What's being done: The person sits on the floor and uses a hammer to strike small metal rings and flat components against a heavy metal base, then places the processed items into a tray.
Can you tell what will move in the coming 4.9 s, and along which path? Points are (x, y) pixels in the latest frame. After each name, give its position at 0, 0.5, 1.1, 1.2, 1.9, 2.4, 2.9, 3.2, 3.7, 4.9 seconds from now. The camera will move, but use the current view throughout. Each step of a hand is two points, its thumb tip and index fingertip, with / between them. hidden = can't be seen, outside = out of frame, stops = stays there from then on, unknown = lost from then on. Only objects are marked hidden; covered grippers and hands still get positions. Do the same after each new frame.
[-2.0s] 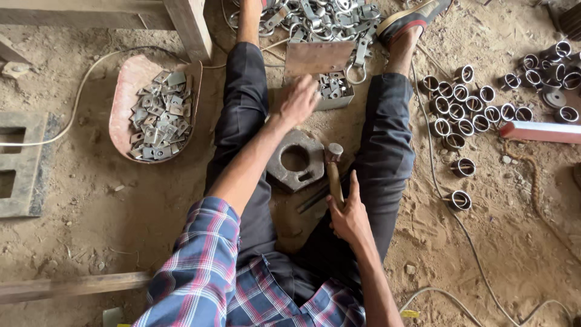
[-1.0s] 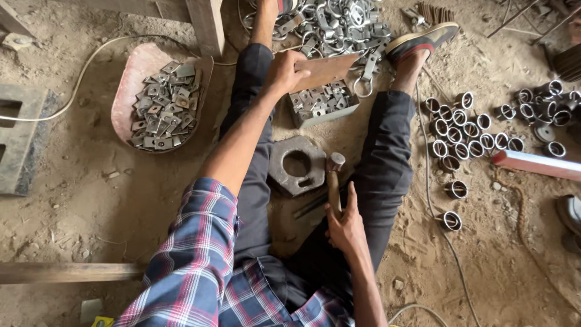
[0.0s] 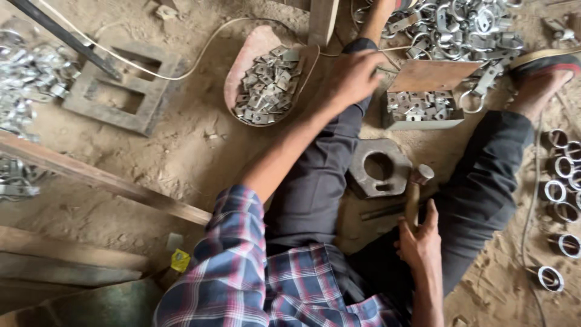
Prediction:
hammer with wooden handle: (415, 195) (410, 192) (405, 197) (410, 191) (440, 197) (426, 189) (407, 185) (420, 189) (399, 194) (409, 186)
small flat metal plate with hole: hidden hidden (265, 75) (304, 91) (383, 167) (391, 171) (386, 172) (383, 172) stops
handful of flat metal plates: hidden hidden (258, 78) (298, 93) (379, 165) hidden hidden hidden (357, 149) hidden
left hand: (379, 75)/(384, 58) (262, 94)/(253, 80) (261, 72)/(263, 70) (298, 83)/(304, 81) (385, 173)/(386, 164) (369, 159)/(379, 151) (370, 155)/(377, 147) (380, 172)/(376, 163) (357, 145)/(362, 141) (366, 158)/(370, 152)
right hand: (401, 219)/(433, 201) (396, 217)/(427, 201) (392, 219)/(418, 200) (393, 215)/(424, 195) (408, 222)/(450, 202) (407, 213)/(435, 192) (390, 213)/(420, 188) (392, 216)/(429, 198) (381, 219)/(402, 195) (382, 212)/(420, 194)

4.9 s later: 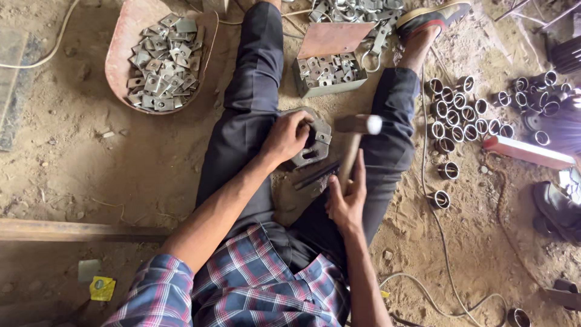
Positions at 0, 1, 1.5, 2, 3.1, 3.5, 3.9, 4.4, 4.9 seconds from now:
hammer with wooden handle: (351, 148) (372, 155) (373, 154) (376, 150) (348, 152) (347, 162) (371, 157) (366, 151) (367, 142)
small flat metal plate with hole: (322, 137) (329, 138) (330, 144) (338, 149) hidden hidden (339, 150) (340, 139) (334, 145)
handful of flat metal plates: hidden hidden hidden (318, 142) (303, 122) hidden hidden hidden hidden
left hand: (307, 126)/(310, 119) (324, 140)/(320, 129) (321, 141)/(323, 135) (328, 149)/(328, 135) (310, 118)/(312, 116) (316, 138)/(319, 133) (332, 172)/(338, 151) (331, 157)/(334, 132) (307, 147)/(314, 121)
right hand: (330, 179)/(362, 154) (341, 186)/(367, 161) (346, 183)/(370, 158) (350, 186)/(372, 157) (341, 188)/(359, 153) (339, 192)/(359, 162) (349, 185)/(381, 161) (349, 183)/(376, 154) (348, 174)/(370, 149)

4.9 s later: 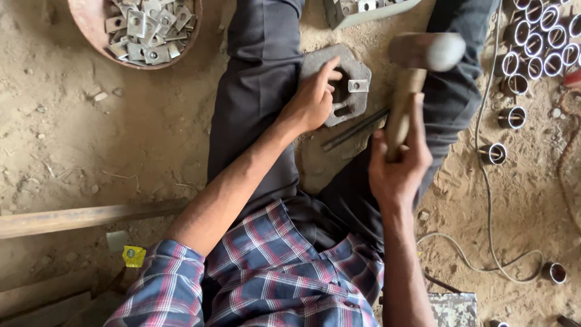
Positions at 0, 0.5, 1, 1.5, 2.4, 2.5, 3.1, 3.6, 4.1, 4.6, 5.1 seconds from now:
hammer with wooden handle: (410, 86) (377, 94) (412, 103) (408, 97) (376, 93) (378, 97) (368, 86) (401, 92) (365, 93) (362, 95) (415, 95)
small flat metal plate with hole: (358, 86) (356, 83) (353, 80) (351, 77) hidden hidden hidden (358, 78) stops
handful of flat metal plates: hidden hidden hidden (333, 74) (324, 64) (327, 64) (322, 59) (325, 56) (317, 58) (317, 59) hidden
left hand: (324, 89)/(334, 54) (334, 81)/(342, 55) (348, 83)/(355, 78) (339, 71)/(344, 68) (314, 73)/(330, 51) (315, 71)/(332, 50) (313, 68)/(327, 47) (317, 68)/(331, 46) (309, 68)/(323, 46) (308, 66)/(324, 47) (343, 78)/(353, 55)
right hand: (378, 128)/(416, 96) (358, 133)/(386, 95) (380, 137)/(421, 110) (376, 130)/(417, 103) (366, 136)/(384, 96) (362, 132)/(389, 92) (359, 130)/(373, 90) (372, 125)/(408, 91) (350, 131)/(374, 95) (349, 138)/(371, 94) (377, 134)/(424, 105)

